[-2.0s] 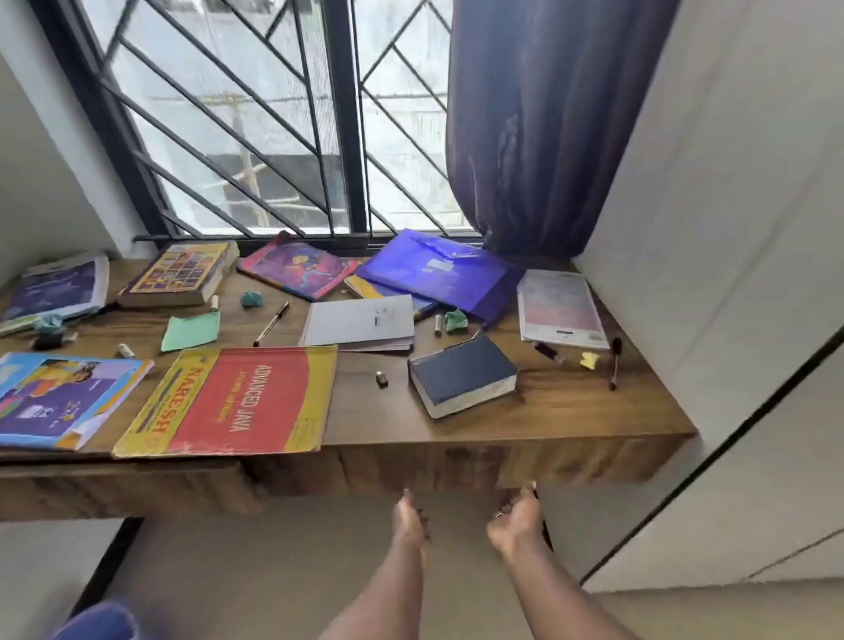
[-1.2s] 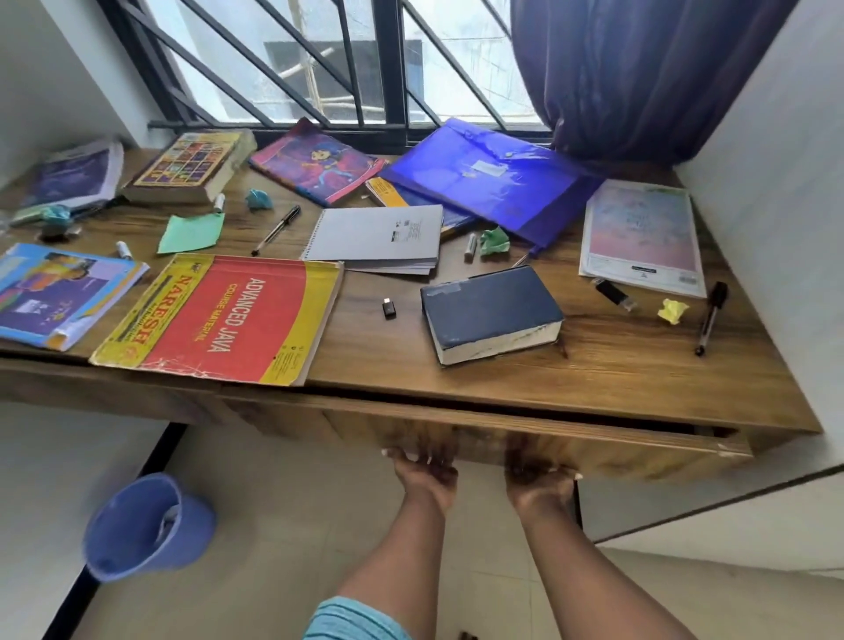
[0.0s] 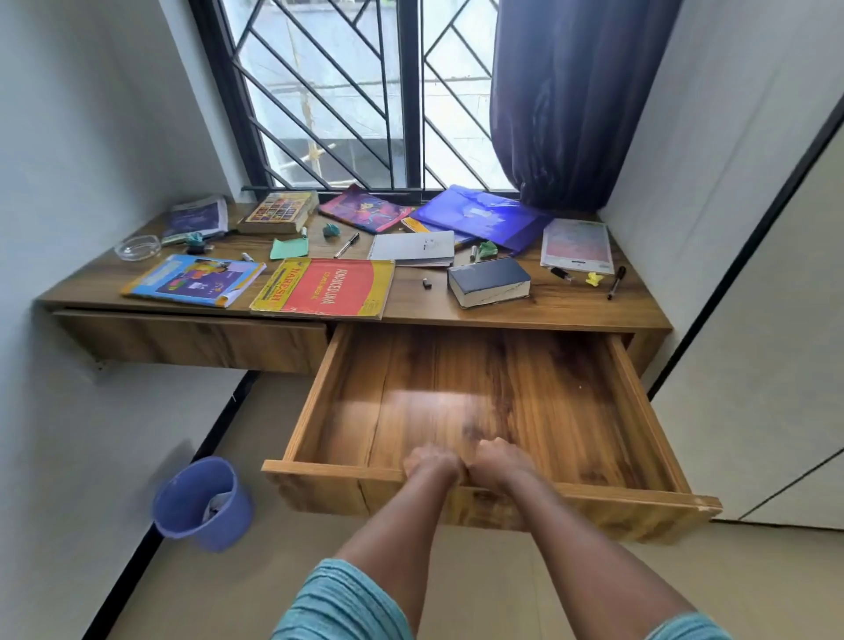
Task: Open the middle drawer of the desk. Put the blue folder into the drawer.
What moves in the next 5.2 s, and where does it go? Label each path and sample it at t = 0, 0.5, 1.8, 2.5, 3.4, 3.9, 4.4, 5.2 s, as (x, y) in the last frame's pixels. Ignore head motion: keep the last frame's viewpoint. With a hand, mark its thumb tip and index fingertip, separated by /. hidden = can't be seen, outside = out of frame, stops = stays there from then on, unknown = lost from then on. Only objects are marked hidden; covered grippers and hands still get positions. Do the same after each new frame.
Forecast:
wooden desk drawer: (481, 422) (476, 432) (429, 441) stops
blue plastic folder: (481, 216) (481, 216) (481, 216) (481, 217) (478, 194) (439, 285) (461, 420) (508, 452)
left hand: (451, 467)/(440, 465) (449, 522)/(436, 523) (405, 290)/(404, 291) (473, 238)/(482, 235) (435, 231)/(442, 240) (424, 305)/(401, 302) (438, 472)/(412, 442) (467, 454)/(462, 439)
right hand: (471, 461)/(478, 470) (475, 538)/(469, 536) (445, 297)/(447, 305) (516, 241)/(519, 245) (502, 232)/(514, 211) (483, 361)/(494, 330) (535, 528)/(527, 506) (558, 485)/(574, 452)

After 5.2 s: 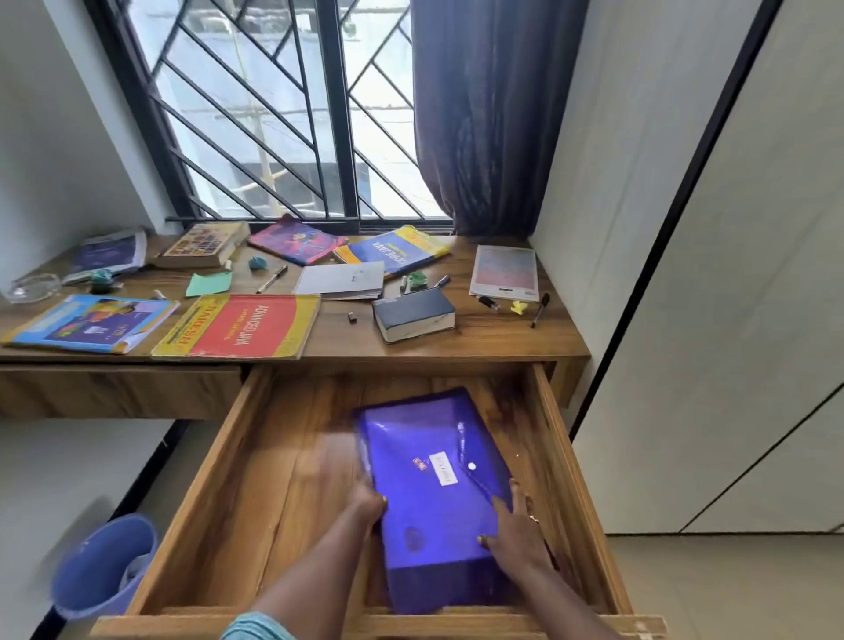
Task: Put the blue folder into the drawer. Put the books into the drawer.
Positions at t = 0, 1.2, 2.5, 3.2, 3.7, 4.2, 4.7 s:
blue plastic folder: (433, 495) (472, 456) (454, 430) stops
red and yellow Advanced Java book: (243, 325) (243, 325) (247, 328) (245, 335) (235, 343) (268, 387) (332, 439)
left hand: (386, 503)/(384, 484) (413, 458)/(404, 457) (266, 347)/(266, 345) (246, 358)/(235, 342) (229, 362)/(219, 355) (151, 377)/(129, 363) (250, 413)/(268, 426)
right hand: (477, 532)/(495, 492) (498, 478)/(506, 454) (293, 359)/(293, 358) (266, 335)/(272, 340) (253, 330)/(272, 324) (242, 335)/(226, 317) (321, 359)/(327, 356)

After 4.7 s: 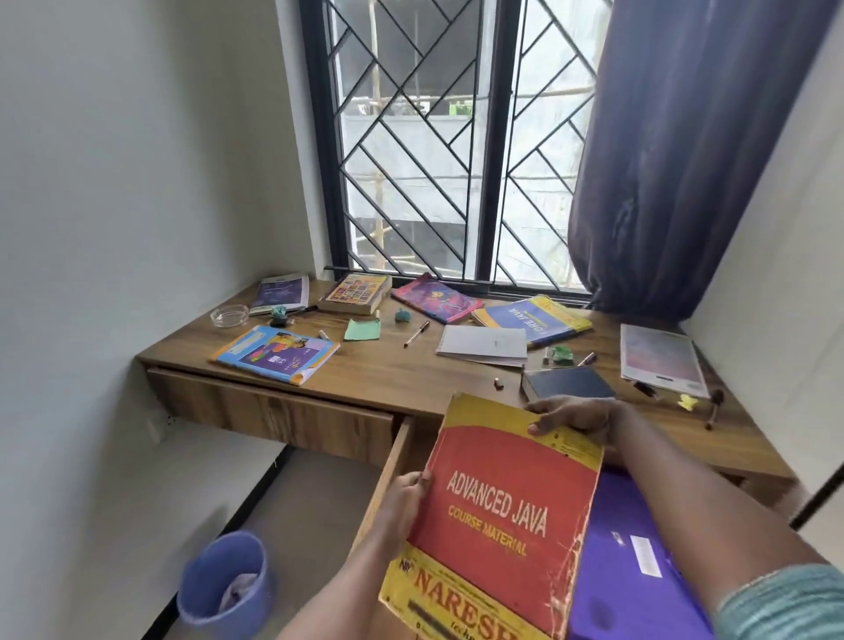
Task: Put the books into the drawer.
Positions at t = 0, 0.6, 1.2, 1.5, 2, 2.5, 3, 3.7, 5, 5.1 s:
red and yellow Advanced Java book: (498, 517) (479, 577) (470, 532) (471, 529) (462, 506) (455, 506) (468, 504) stops
left hand: (429, 472)/(444, 490) (421, 531)/(440, 551) (442, 497)/(423, 467) (447, 609)/(446, 523) (438, 565)/(409, 509) (422, 558)/(394, 508) (398, 475)/(397, 476) (345, 390)/(359, 383) (478, 312)/(477, 315) (478, 313)/(478, 315)
right hand: (528, 437)/(514, 431) (521, 504)/(516, 514) (507, 487)/(511, 469) (488, 530)/(520, 487) (494, 580)/(513, 513) (492, 575)/(488, 532) (424, 496)/(429, 481) (367, 395)/(377, 393) (531, 333)/(548, 337) (538, 331)/(552, 335)

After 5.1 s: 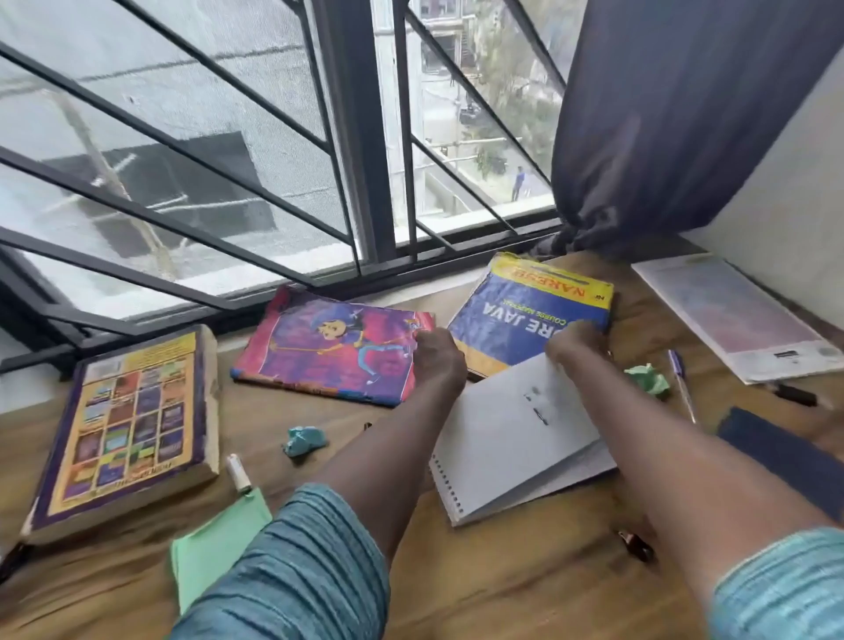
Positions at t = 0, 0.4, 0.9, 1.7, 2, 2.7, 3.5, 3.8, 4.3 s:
blue and yellow Core Java book: (530, 314) (526, 307) (622, 254) (464, 550) outside outside outside outside outside
white spiral notepad: (517, 437) (517, 437) (496, 422) hidden hidden (480, 427) stops
left hand: (449, 350)/(442, 348) (436, 351)/(431, 339) (466, 357)/(454, 330) outside unknown
right hand: (563, 338)/(579, 334) (557, 318)/(565, 316) (632, 267)/(662, 264) outside/(650, 617) unknown

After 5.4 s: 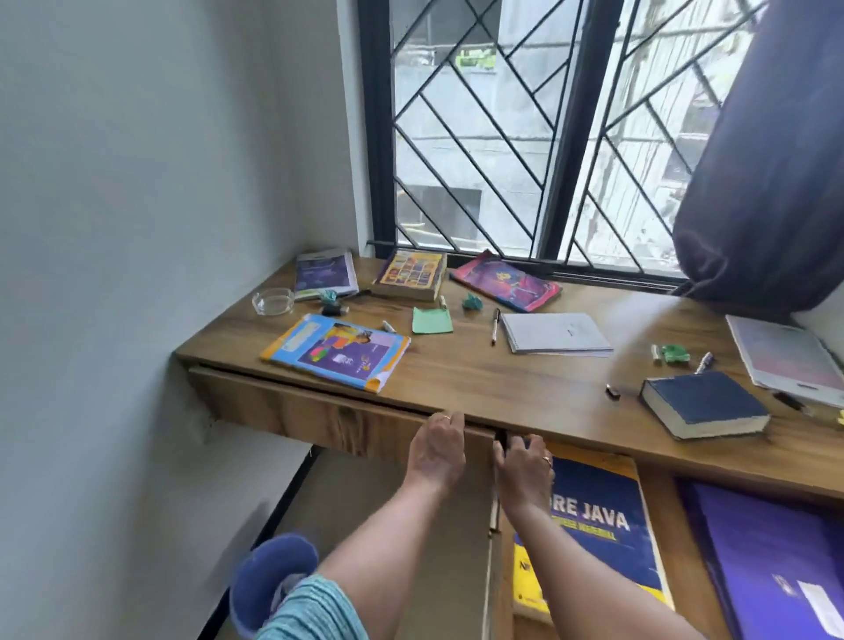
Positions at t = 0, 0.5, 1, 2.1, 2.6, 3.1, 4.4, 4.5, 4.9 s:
thick Quantitative Aptitude book: (410, 274) (410, 274) (411, 271) (417, 266) (416, 200) (442, 320) (597, 560) (590, 545) (581, 542)
left hand: (451, 432)/(459, 409) (356, 337)/(364, 316) (369, 276)/(371, 273) (397, 249)/(404, 247) (383, 217)/(373, 196) (385, 296)/(394, 302) (567, 534)/(554, 546) (560, 511)/(543, 520) (545, 507)/(516, 479)
right hand: (499, 441)/(508, 448) (403, 341)/(408, 350) (419, 269)/(429, 274) (438, 245)/(434, 244) (455, 165)/(433, 185) (480, 319)/(477, 308) (650, 543)/(650, 544) (641, 525)/(640, 525) (621, 517)/(629, 508)

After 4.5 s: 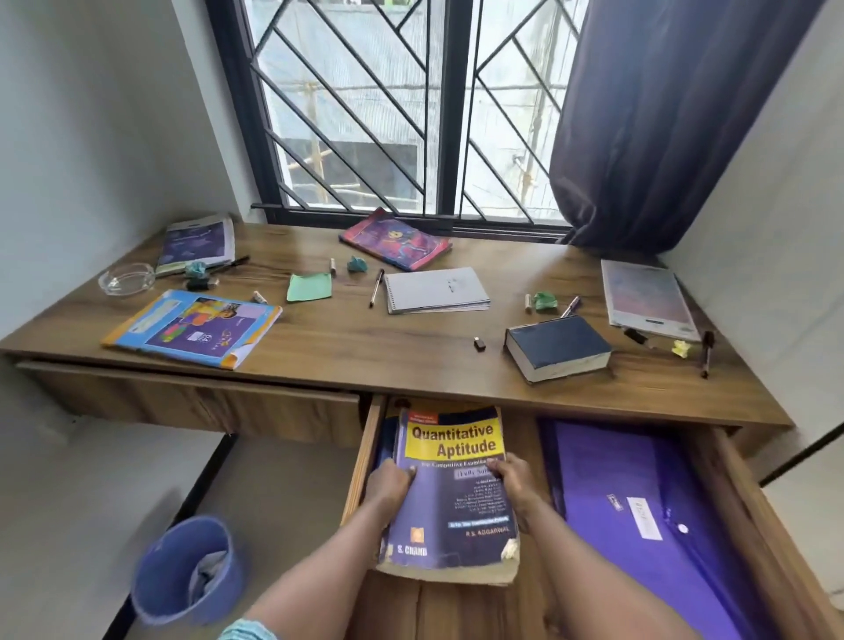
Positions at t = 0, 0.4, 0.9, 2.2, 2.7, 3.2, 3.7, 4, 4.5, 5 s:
thick Quantitative Aptitude book: (451, 491) (447, 488) (438, 471) stops
blue and orange notebooks: (194, 329) (194, 329) (194, 329) (165, 325) (196, 330) (197, 341) (231, 346) (358, 416) (565, 588) (654, 542)
left hand: (414, 465)/(402, 475) (403, 464)/(379, 439) (387, 506)/(385, 480) (165, 379)/(155, 347) (157, 322)/(123, 328) (105, 342)/(114, 339) (156, 327)/(168, 321) (268, 336)/(294, 346) (498, 564)/(505, 568) (602, 533)/(587, 523)
right hand: (490, 467)/(486, 468) (477, 462)/(490, 452) (442, 478)/(455, 449) (215, 362)/(228, 353) (225, 320)/(268, 320) (270, 338)/(268, 345) (303, 311)/(264, 334) (391, 399)/(389, 402) (601, 600)/(595, 581) (700, 590)/(715, 575)

